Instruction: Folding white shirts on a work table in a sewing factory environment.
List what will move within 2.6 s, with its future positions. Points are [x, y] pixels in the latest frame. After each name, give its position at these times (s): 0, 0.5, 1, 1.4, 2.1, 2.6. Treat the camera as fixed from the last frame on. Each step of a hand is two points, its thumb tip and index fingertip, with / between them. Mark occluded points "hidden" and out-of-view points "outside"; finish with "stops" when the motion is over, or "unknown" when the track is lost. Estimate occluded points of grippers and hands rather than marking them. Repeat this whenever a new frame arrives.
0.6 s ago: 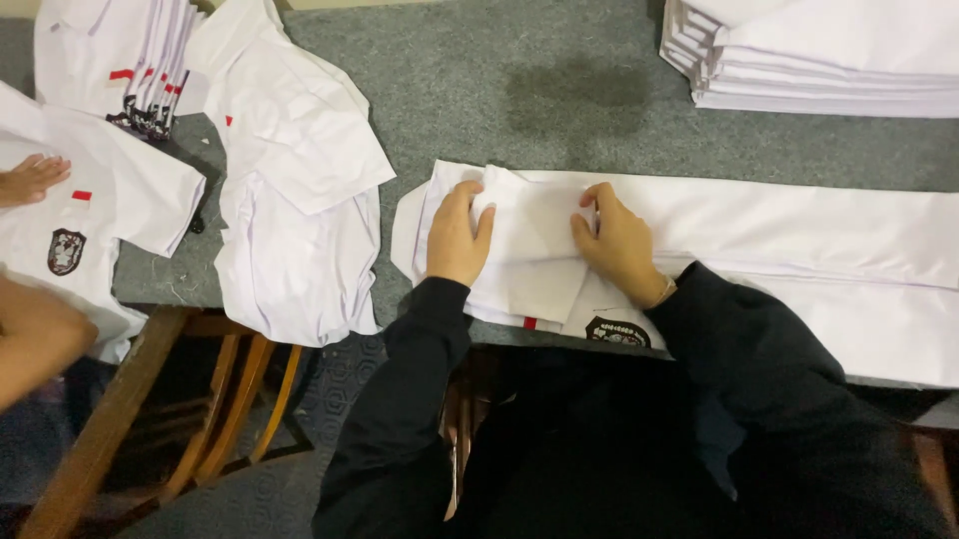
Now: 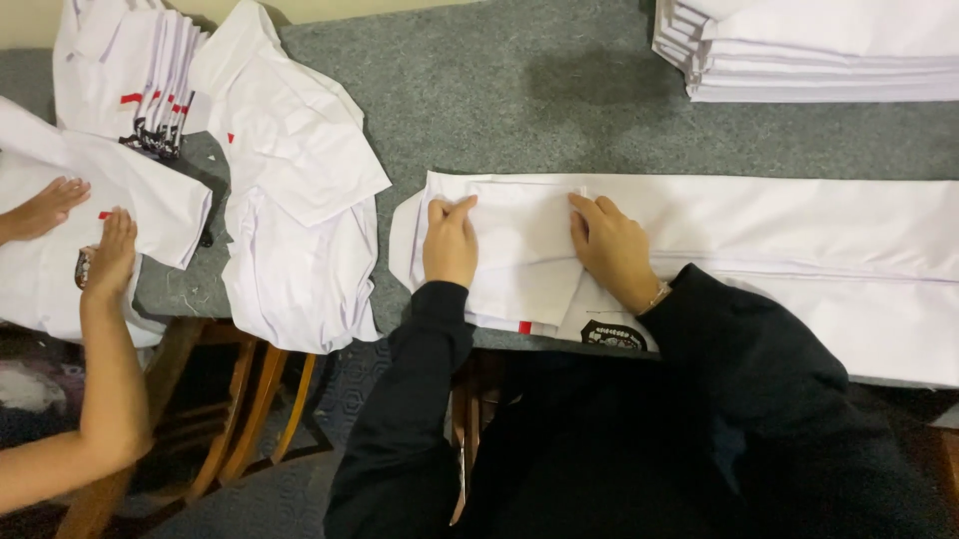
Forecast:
left hand: [466, 219]/[469, 202] [455, 212]/[459, 190] [523, 229]/[497, 186] [508, 204]/[477, 177] [440, 169]/[431, 172] [510, 211]/[503, 178]
right hand: [576, 216]/[574, 204] [562, 219]/[558, 189] [547, 243]/[550, 197] stops

